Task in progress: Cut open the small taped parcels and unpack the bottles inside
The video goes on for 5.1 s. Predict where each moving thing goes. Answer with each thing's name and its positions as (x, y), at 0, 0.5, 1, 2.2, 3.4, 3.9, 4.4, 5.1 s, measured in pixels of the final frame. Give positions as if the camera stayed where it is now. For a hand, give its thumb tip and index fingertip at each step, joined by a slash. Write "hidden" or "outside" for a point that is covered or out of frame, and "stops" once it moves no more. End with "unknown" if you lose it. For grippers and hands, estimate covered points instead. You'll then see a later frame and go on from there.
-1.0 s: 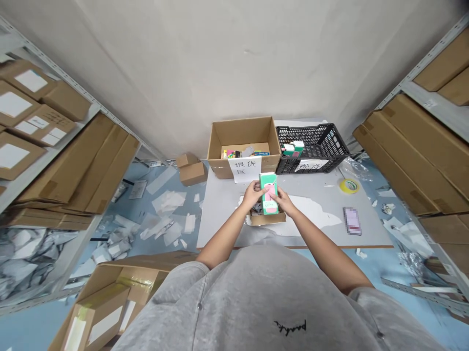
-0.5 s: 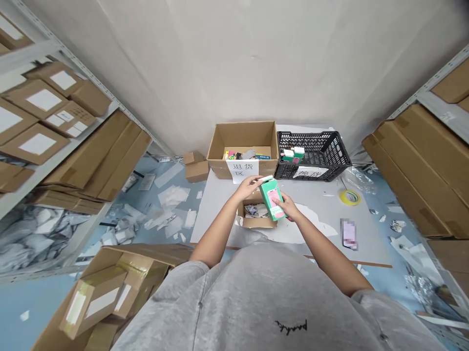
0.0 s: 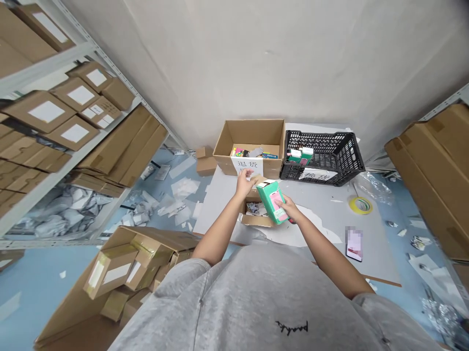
green and pink product carton: (273, 202) (273, 202) (271, 200) (264, 192) (264, 188) (263, 191) (268, 187) (272, 190)
white bottle: hidden hidden hidden hidden (246, 180) (241, 177) (246, 183) (256, 193)
left hand: (257, 176)/(254, 173) (260, 185)/(261, 186) (258, 185)/(263, 183) (254, 188)/(255, 191) (247, 177)/(246, 176) (225, 170)/(230, 169) (242, 169)/(243, 168) (257, 183)/(256, 183)
right hand: (274, 201)/(271, 197) (274, 200)/(271, 198) (270, 197)/(269, 193) (271, 202)/(266, 186) (266, 198)/(269, 184) (264, 200)/(267, 181) (267, 187)/(275, 176) (270, 189)/(275, 181)

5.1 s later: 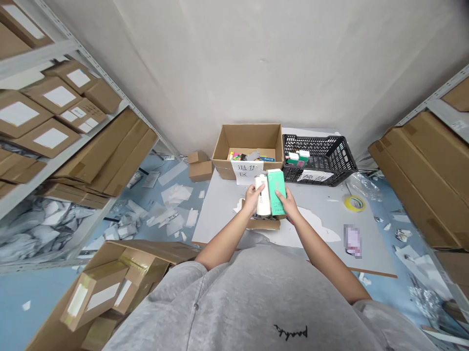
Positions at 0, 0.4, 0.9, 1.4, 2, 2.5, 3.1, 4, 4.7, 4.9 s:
white bottle: (262, 196) (261, 197) (261, 197) (257, 192) (257, 190) (257, 190) (259, 191) (244, 171) (262, 172) (266, 174)
left hand: (264, 186)/(261, 186) (266, 191)/(259, 190) (260, 189)/(257, 191) (253, 187)/(255, 187) (258, 189)/(257, 187) (255, 186)/(258, 186) (259, 191)/(260, 186) (241, 167)/(240, 165) (266, 171)/(251, 153) (274, 180)/(269, 164)

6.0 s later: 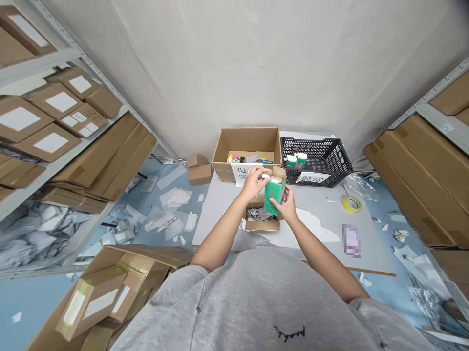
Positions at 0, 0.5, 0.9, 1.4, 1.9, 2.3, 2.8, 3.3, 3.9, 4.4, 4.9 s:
green and pink product carton: (275, 195) (273, 198) (273, 198) (277, 196) (276, 195) (276, 198) (281, 194) (320, 163) (319, 155) (304, 165) (306, 165)
left hand: (272, 177)/(269, 171) (267, 173)/(266, 179) (268, 173)/(269, 178) (278, 183)/(283, 177) (277, 180)/(283, 177) (278, 187)/(281, 180) (283, 187)/(287, 175) (320, 166)/(325, 149) (318, 159)/(321, 148) (302, 169)/(304, 161) (306, 173)/(306, 165)
right hand: (270, 199)/(282, 185) (266, 201)/(285, 181) (268, 201)/(282, 182) (271, 195)/(289, 178) (271, 194)/(287, 175) (272, 194)/(282, 179) (287, 190)/(289, 181) (324, 167)/(325, 160) (321, 160)/(320, 146) (306, 170)/(304, 162) (307, 168)/(304, 166)

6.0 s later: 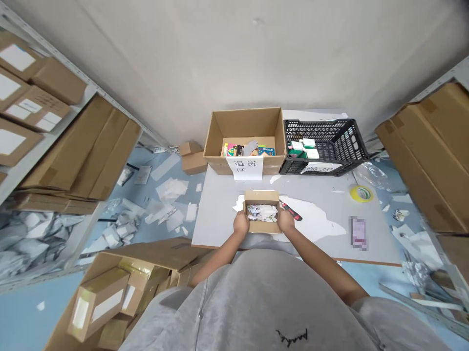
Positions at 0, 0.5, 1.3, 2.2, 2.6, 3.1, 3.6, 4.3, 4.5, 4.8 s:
small open box with paper stuffing: (262, 213) (301, 214) hidden hidden hidden hidden hidden hidden hidden hidden
small taped parcel with white labels: (100, 302) (100, 302) (100, 302) (100, 302) (100, 302) (96, 302) (101, 303) (168, 245) (213, 222) (231, 215)
left hand: (245, 216)/(246, 214) (284, 203)/(284, 203) (259, 208)/(261, 201) outside outside (67, 345)/(69, 340) (68, 346)/outside (141, 280)/(129, 267) (187, 246)/(181, 230) unknown
right hand: (278, 217)/(279, 212) (324, 223)/(325, 219) (285, 200)/(278, 194) (153, 325)/(145, 322) (113, 319)/(109, 314) (90, 303)/(90, 289) (93, 300)/(98, 287) (169, 261)/(179, 244) (218, 238)/(228, 223) (236, 228)/(243, 214)

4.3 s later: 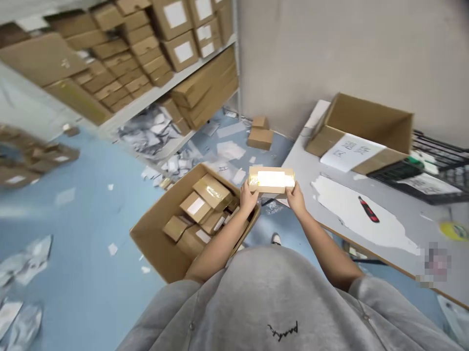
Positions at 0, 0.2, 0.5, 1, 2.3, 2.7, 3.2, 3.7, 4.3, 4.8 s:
small taped parcel with white labels: (271, 179) (310, 181) (317, 185) (317, 189) stops
small taped brown parcel: (207, 261) (207, 261) (207, 261) (207, 261) (195, 248) (193, 223) (280, 179) (332, 157) (322, 162) (322, 165)
small taped brown parcel: (233, 232) (233, 232) (233, 232) (233, 232) (219, 218) (223, 202) (328, 186) (374, 187) (369, 184) (358, 190)
left hand: (256, 191)/(248, 178) (292, 186)/(290, 173) unknown
right hand: (287, 187)/(290, 181) (324, 192)/(330, 186) (330, 195)/(335, 189) (256, 209)/(250, 197) (217, 227)/(213, 210) (217, 204)/(225, 183) (320, 182)/(348, 168) (359, 188)/(376, 169) (361, 189)/(363, 169) (346, 190)/(345, 183)

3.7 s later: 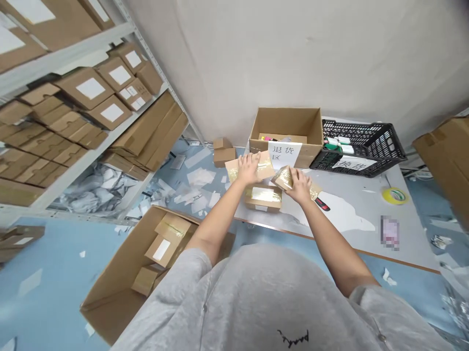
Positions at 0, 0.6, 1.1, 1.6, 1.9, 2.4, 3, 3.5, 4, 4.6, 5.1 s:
small taped brown parcel: (250, 169) (260, 171) stops
small taped brown parcel: (296, 183) (300, 179) (296, 186) (298, 186) (297, 187) (299, 194) (299, 192) stops
red and black utility knife: (322, 204) (322, 204) (322, 204) (322, 204) (322, 204) (322, 204) (318, 200) (327, 193) (305, 186) (295, 191) (292, 191)
left hand: (262, 181)/(260, 152) (264, 181)/(271, 161) (270, 188)/(264, 173) (266, 195)/(250, 180) (277, 196)/(270, 181) (285, 205)/(286, 185) (285, 201)/(287, 183) (287, 200)/(287, 186) (288, 198)/(284, 188) (287, 197)/(285, 196) (285, 198)/(284, 196)
right hand: (286, 189)/(291, 168) (296, 186)/(292, 167) (287, 190)/(287, 183) (280, 196)/(275, 192) (302, 198)/(300, 183) (310, 203)/(304, 186) (319, 203)/(317, 201) (324, 199)/(327, 197) (304, 190)/(302, 185) (294, 191)/(291, 189) (291, 192)/(290, 192)

